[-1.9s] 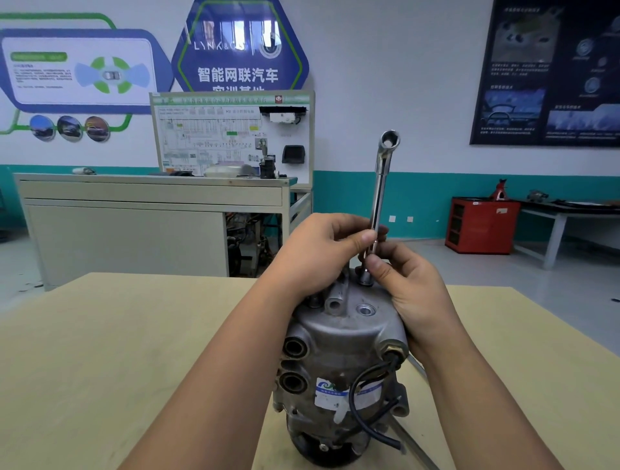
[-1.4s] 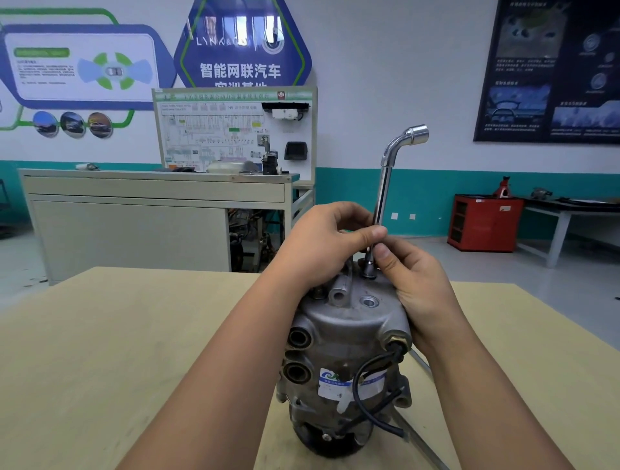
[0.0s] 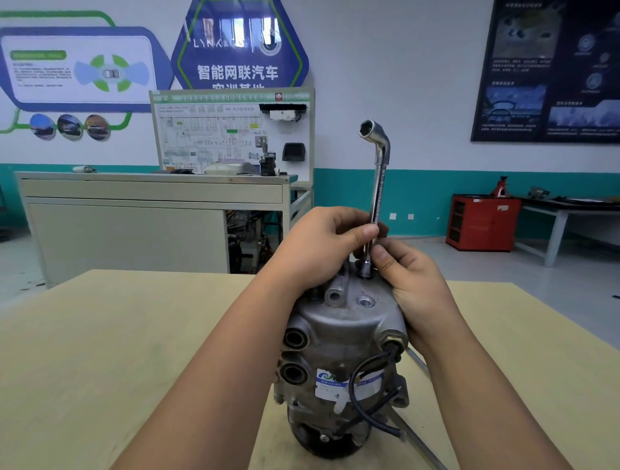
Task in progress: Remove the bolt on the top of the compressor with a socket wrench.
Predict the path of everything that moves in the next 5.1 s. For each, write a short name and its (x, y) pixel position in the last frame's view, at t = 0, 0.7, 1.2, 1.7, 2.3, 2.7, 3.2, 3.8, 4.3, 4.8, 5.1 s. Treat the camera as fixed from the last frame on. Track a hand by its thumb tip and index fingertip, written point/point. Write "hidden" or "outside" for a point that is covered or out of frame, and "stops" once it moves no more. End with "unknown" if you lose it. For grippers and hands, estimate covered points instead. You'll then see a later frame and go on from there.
left hand: (375, 227)/(387, 228) (382, 229)/(369, 236) (376, 227)/(376, 225) (381, 229)/(367, 231) (375, 224)/(376, 228) (380, 227)/(365, 234) (370, 228)/(380, 227) (377, 232)/(370, 228) (372, 229)/(375, 227) (379, 233)/(371, 232) (367, 223)/(385, 224)
right hand: (368, 251)/(349, 240) (362, 255)/(354, 248) (366, 248)/(349, 246) (359, 254)/(359, 247) (365, 249)/(350, 245) (360, 259)/(356, 249) (365, 248)/(348, 244) (356, 257)/(355, 246) (364, 252)/(349, 244) (357, 255)/(358, 244) (363, 251)/(352, 245)

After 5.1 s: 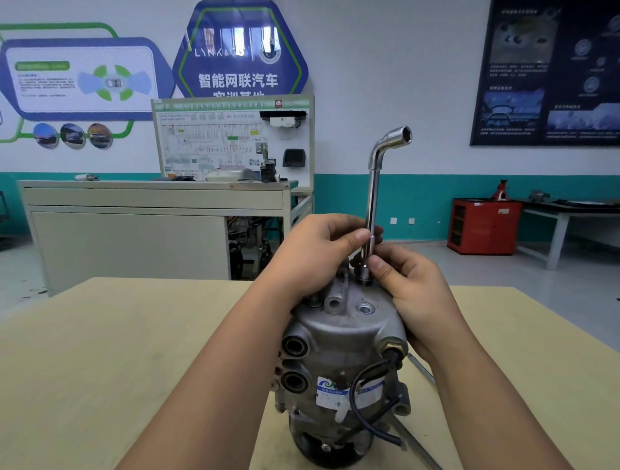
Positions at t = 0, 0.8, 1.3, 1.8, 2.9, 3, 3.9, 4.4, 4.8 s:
left hand: (367, 231)/(384, 231) (371, 234)/(380, 231) (378, 235)/(370, 239) (366, 233)/(378, 232) (371, 232)/(371, 233) stops

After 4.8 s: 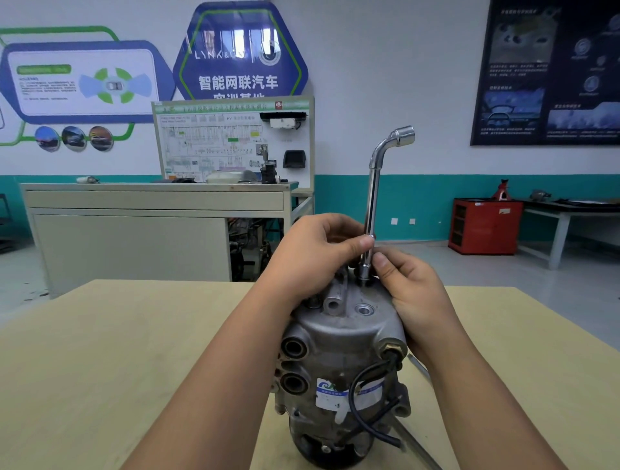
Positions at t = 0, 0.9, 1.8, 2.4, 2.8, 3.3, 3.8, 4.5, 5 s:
right hand: (367, 253)/(349, 251) (364, 258)/(350, 253) (366, 260)/(350, 252) (360, 266)/(360, 254) (364, 259)/(353, 256) stops

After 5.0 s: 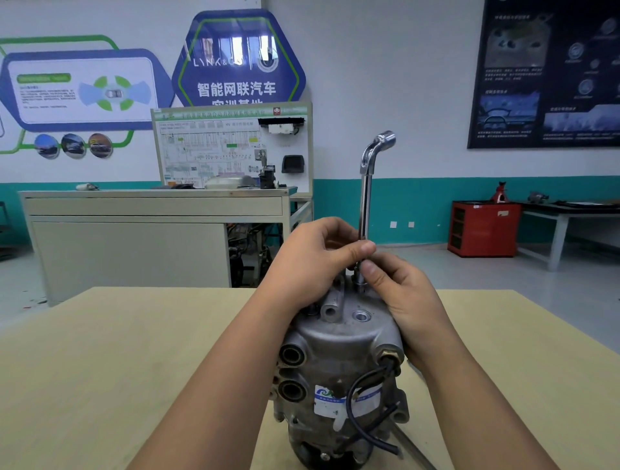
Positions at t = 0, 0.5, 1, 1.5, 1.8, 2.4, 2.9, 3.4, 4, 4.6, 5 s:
chrome L-shaped socket wrench: (365, 204) (363, 204) (365, 205) (368, 203) (371, 202) (386, 197) (403, 196) (432, 208) (432, 225) (418, 232) (421, 229)
small silver flange bolt: (360, 289) (360, 288) (360, 288) (360, 288) (360, 288) (362, 282) (364, 281) (369, 269) (331, 220) (179, 382) (194, 400)
left hand: (374, 244)/(363, 244) (362, 237)/(376, 233) (375, 245)/(364, 245) (364, 240)/(371, 233) (371, 245)/(368, 238) (353, 245)/(372, 236) (352, 268)/(371, 256) (369, 278)/(376, 257) (332, 230)/(336, 205) (177, 396)/(184, 378) (187, 393)/(196, 380)
right hand: (359, 266)/(343, 256) (363, 260)/(344, 260) (356, 272)/(349, 262) (364, 258)/(342, 262) (349, 266)/(349, 252) (358, 255)/(356, 243) (366, 252)/(361, 241) (386, 241)/(382, 234) (374, 246)/(373, 244) (368, 254)/(371, 257) (368, 256)/(369, 257)

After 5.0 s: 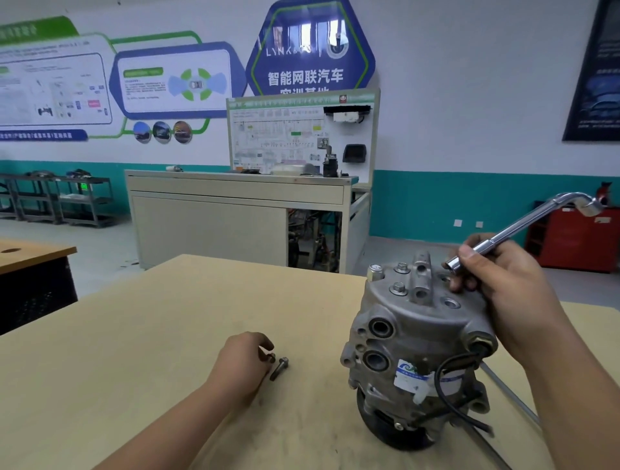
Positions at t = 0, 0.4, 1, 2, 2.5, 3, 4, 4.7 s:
chrome L-shaped socket wrench: (523, 223) (521, 222) (518, 214) (433, 203) (436, 209) (438, 209) (441, 201) (437, 206)
silver hex bolt with washer: (398, 288) (398, 288) (398, 288) (398, 288) (413, 295) stops
left hand: (265, 352)/(272, 342) (292, 326)/(282, 301) (425, 315)/(409, 266) (443, 311)/(417, 280) (411, 228)/(431, 237) (418, 264)/(436, 271) (415, 263)/(436, 261) (428, 282)/(416, 279)
right hand: (456, 247)/(458, 247) (452, 250)/(457, 250) (463, 230)/(462, 237) (399, 228)/(425, 254) (408, 234)/(410, 226) (424, 248)/(413, 243) (424, 249)/(429, 230) (420, 255)/(422, 239)

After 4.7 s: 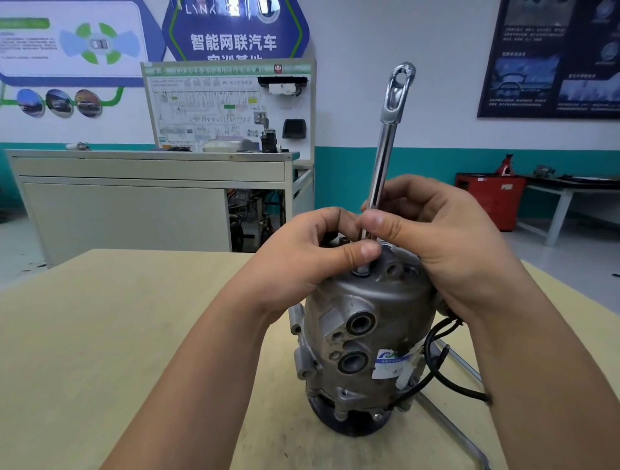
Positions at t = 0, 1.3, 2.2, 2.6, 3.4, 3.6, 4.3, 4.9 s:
left hand: (375, 255)/(362, 252) (357, 240)/(380, 229) (358, 237)/(383, 233) (368, 245)/(362, 245) (361, 240)/(371, 250) (368, 243)/(367, 252) (361, 234)/(383, 223) (373, 249)/(365, 251)
right hand: (365, 222)/(366, 204) (366, 220)/(367, 196) (363, 218)/(365, 203) (354, 221)/(353, 209) (363, 213)/(347, 211) (365, 207)/(349, 208) (361, 214)/(349, 207) (368, 225)/(360, 214)

